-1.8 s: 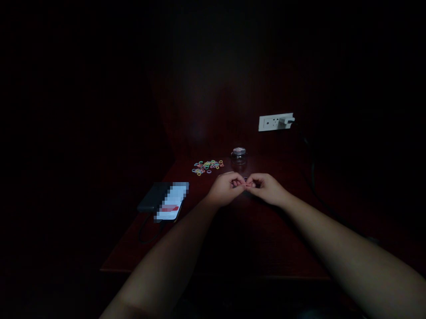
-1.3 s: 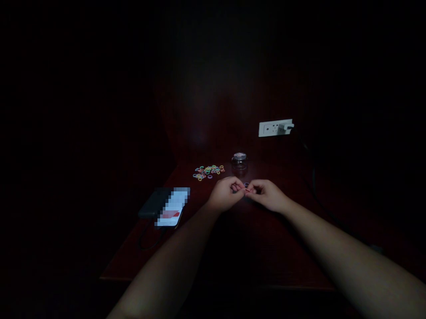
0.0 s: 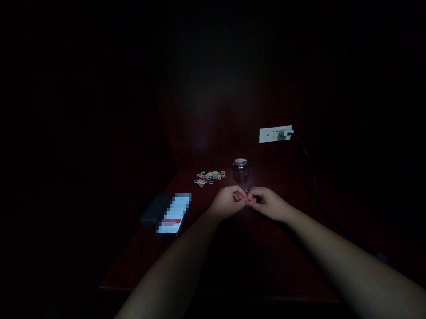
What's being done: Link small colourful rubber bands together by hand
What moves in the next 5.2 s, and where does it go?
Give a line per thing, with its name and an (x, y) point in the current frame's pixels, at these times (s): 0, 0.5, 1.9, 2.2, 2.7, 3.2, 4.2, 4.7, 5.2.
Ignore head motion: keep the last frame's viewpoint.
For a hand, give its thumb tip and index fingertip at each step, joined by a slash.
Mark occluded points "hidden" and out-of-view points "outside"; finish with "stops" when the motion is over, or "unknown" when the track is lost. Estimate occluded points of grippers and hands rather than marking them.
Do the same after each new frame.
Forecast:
left hand: (247, 200)/(246, 198) (247, 201)/(244, 199) (250, 200)/(248, 199) (251, 201)/(250, 200) (248, 195)/(244, 195) (243, 192)/(244, 195) (248, 197)/(248, 199) (244, 196)/(246, 196) (244, 196)/(246, 195)
right hand: (246, 203)/(249, 205) (248, 199)/(245, 203) (250, 195)/(247, 199) (250, 196)/(248, 200) (250, 194)/(248, 197) stops

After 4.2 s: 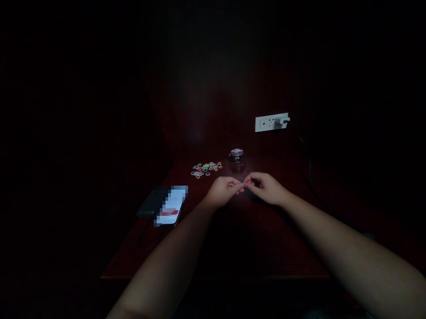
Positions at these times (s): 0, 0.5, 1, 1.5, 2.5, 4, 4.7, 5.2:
left hand: (244, 185)/(244, 188) (240, 186)/(242, 185) (240, 186)/(242, 185) (244, 187)/(241, 187) (242, 185)/(238, 184) (247, 187)/(243, 186) (246, 189)/(242, 186) (247, 194)/(243, 192)

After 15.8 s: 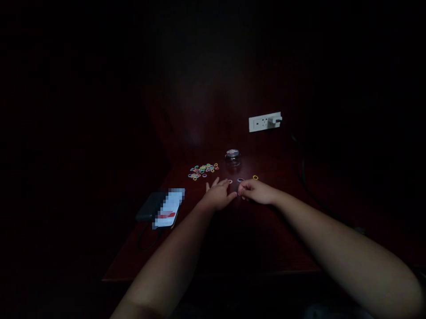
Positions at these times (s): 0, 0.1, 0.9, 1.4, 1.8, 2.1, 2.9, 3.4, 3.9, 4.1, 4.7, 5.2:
green rubber band: hidden hidden hidden hidden hidden hidden (216, 168) (238, 188) (240, 188) (240, 189) (237, 191) (239, 195)
right hand: (239, 194)/(241, 196) (239, 193)/(240, 196) (238, 191)/(246, 195) (243, 195)/(252, 197) (242, 195)/(252, 197) (243, 195)/(252, 196) (240, 200)/(248, 199) (240, 194)/(236, 191) (242, 191)/(246, 194) (241, 191)/(246, 194) (237, 194)/(241, 200) (239, 195)/(246, 199)

